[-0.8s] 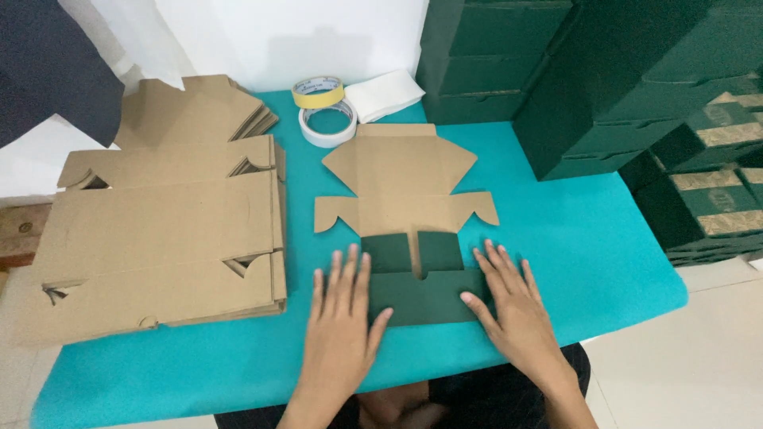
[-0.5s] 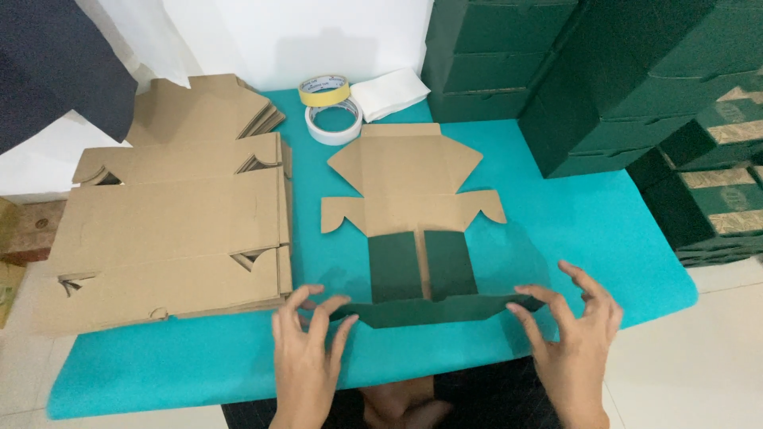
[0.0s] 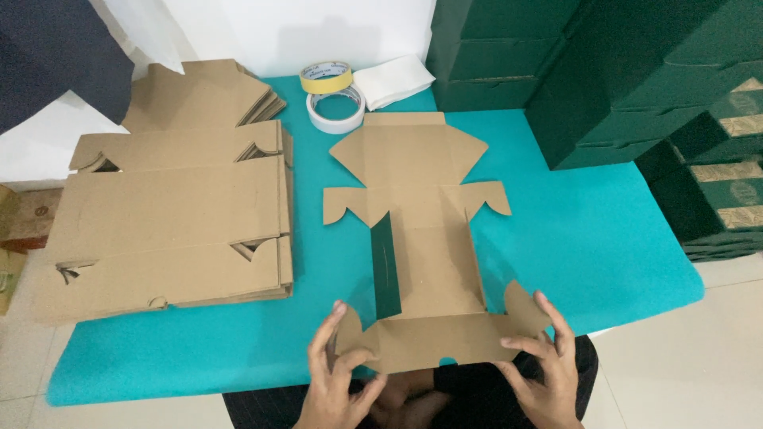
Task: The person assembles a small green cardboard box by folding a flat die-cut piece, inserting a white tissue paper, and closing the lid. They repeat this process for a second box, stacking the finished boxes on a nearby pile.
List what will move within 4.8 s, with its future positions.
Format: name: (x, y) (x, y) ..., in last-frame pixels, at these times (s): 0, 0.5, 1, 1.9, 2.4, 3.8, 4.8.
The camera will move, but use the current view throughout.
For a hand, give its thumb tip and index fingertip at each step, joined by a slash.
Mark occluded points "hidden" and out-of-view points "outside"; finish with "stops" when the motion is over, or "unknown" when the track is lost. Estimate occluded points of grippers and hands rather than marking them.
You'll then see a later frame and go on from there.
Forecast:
left hand: (384, 371)/(374, 360) (408, 379)/(423, 339) (410, 395)/(420, 348) (411, 324)/(408, 276) (375, 221)/(352, 183) (375, 210)/(384, 211) (347, 200)/(329, 156)
right hand: (498, 355)/(506, 340) (496, 360)/(460, 343) (485, 378)/(458, 352) (455, 313)/(428, 278) (481, 204)/(477, 188) (447, 210)/(448, 202) (489, 191)/(491, 159)

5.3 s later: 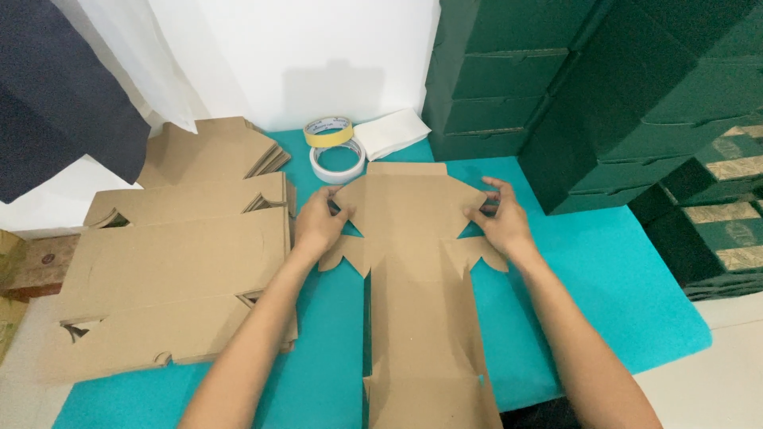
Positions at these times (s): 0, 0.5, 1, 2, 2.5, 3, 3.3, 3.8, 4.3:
green and brown die-cut cardboard box: (421, 288) (419, 291) (419, 292) (420, 292) (418, 295) (414, 290) (410, 318) (410, 327) (417, 304)
left hand: (350, 206)/(336, 191) (378, 211)/(372, 193) (382, 213)/(379, 201) (389, 225)/(363, 171) (389, 224)/(374, 186) (389, 213)/(390, 154) (366, 235)/(382, 220) (356, 250)/(379, 216) outside
right hand: (466, 210)/(486, 182) (456, 211)/(444, 199) (448, 217)/(435, 213) (436, 223)/(437, 177) (433, 218)/(435, 185) (446, 217)/(445, 164) (469, 243)/(449, 220) (479, 254)/(454, 229) (504, 246)/(528, 206)

